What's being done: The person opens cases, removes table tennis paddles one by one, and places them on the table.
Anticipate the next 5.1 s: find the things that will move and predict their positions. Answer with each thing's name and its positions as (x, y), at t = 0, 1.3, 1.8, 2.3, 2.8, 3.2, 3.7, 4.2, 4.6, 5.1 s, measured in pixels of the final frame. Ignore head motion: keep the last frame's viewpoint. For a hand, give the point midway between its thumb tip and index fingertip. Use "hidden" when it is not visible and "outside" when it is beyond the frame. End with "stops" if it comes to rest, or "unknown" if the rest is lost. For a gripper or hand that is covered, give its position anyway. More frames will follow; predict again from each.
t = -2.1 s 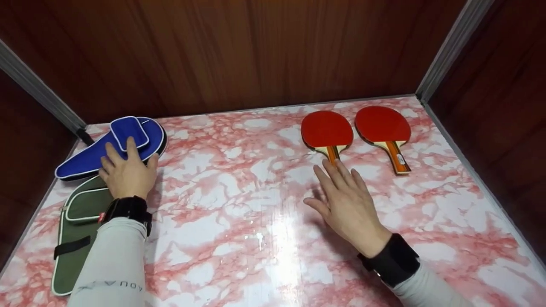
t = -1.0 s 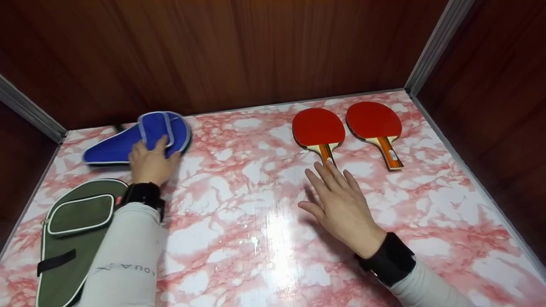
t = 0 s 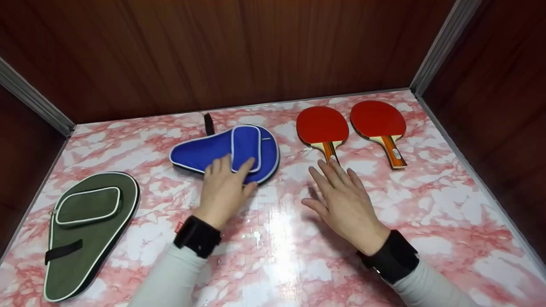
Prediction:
blue paddle case: (230, 153) (276, 192) (282, 202) (277, 208) (276, 208) (276, 208) (278, 208) (276, 209) (276, 209) (268, 204)
left hand: (259, 166) (303, 219) (308, 205) (300, 204) (296, 207) (296, 207) (298, 213) (297, 207) (296, 206) (290, 197)
right hand: (312, 182) (320, 176) (317, 181) (314, 196) (322, 201) (330, 219) (333, 211) (340, 203) (339, 205) (331, 212)

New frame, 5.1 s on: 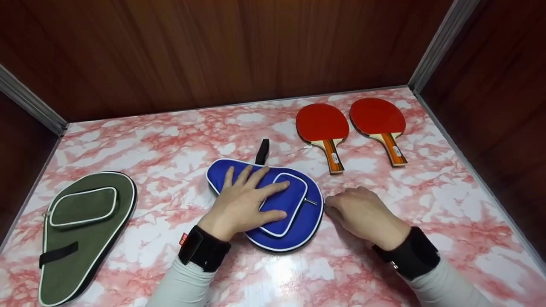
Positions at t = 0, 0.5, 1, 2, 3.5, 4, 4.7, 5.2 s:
blue paddle case: (270, 203) (264, 197) (264, 193) (265, 191) (265, 191) (267, 192) (280, 200) (281, 200)
left hand: (291, 195) (287, 187) (283, 192) (280, 201) (281, 198) (280, 196) (285, 211) (287, 210)
right hand: (332, 211) (326, 218) (324, 213) (331, 191) (328, 211) (326, 212) (341, 192) (339, 195)

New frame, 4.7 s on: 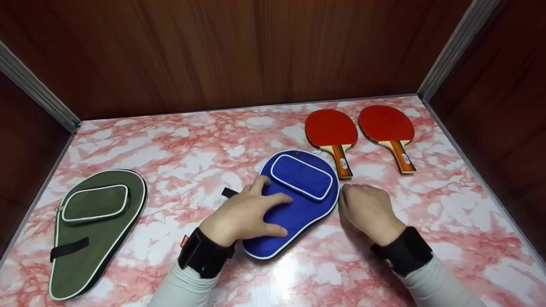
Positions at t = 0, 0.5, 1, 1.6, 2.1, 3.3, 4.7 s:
right hand: (350, 197) (347, 200) (346, 210) (343, 217) (330, 227) (327, 204) (333, 235)

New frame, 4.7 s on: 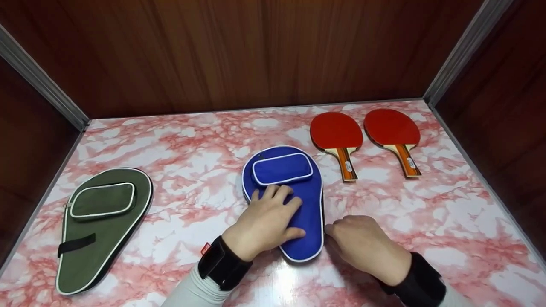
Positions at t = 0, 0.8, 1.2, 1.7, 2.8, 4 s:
blue paddle case: (287, 199) (286, 199) (286, 198) (287, 198) (282, 197) (269, 199)
left hand: (306, 215) (306, 215) (307, 215) (307, 215) (309, 211) (297, 204)
right hand: (337, 237) (333, 259) (321, 268) (308, 265) (307, 262) (332, 242)

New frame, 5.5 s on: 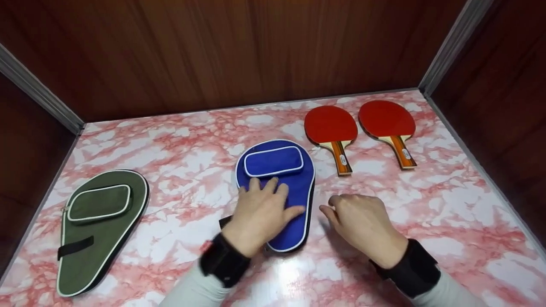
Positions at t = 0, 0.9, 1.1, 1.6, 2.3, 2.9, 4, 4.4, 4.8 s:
blue paddle case: (277, 191) (276, 190) (274, 189) (261, 195) (252, 196) stops
red paddle with blue-striped handle: hidden hidden (292, 183) (292, 183) (276, 182) (277, 181) (333, 184) (380, 192) (413, 201)
left hand: (300, 194) (292, 187) (288, 191) (255, 199) (231, 209) stops
right hand: (333, 208) (340, 185) (338, 187) (314, 192) (286, 218) (295, 212) (371, 217) (416, 233) (447, 248)

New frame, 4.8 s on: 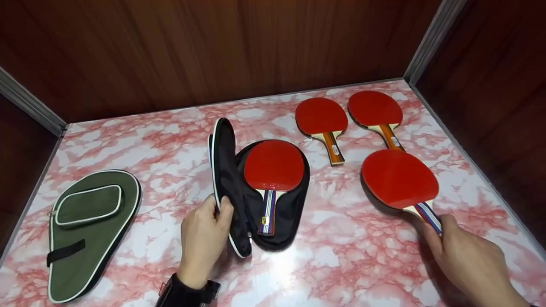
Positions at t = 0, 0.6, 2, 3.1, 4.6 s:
red paddle with blue-striped handle: (404, 186) (422, 193) stops
red paddle with blue-striped handle: (273, 176) (273, 176) (273, 176) (272, 180) (330, 203)
right hand: (437, 228) (454, 237) (398, 202) (277, 210) (352, 240)

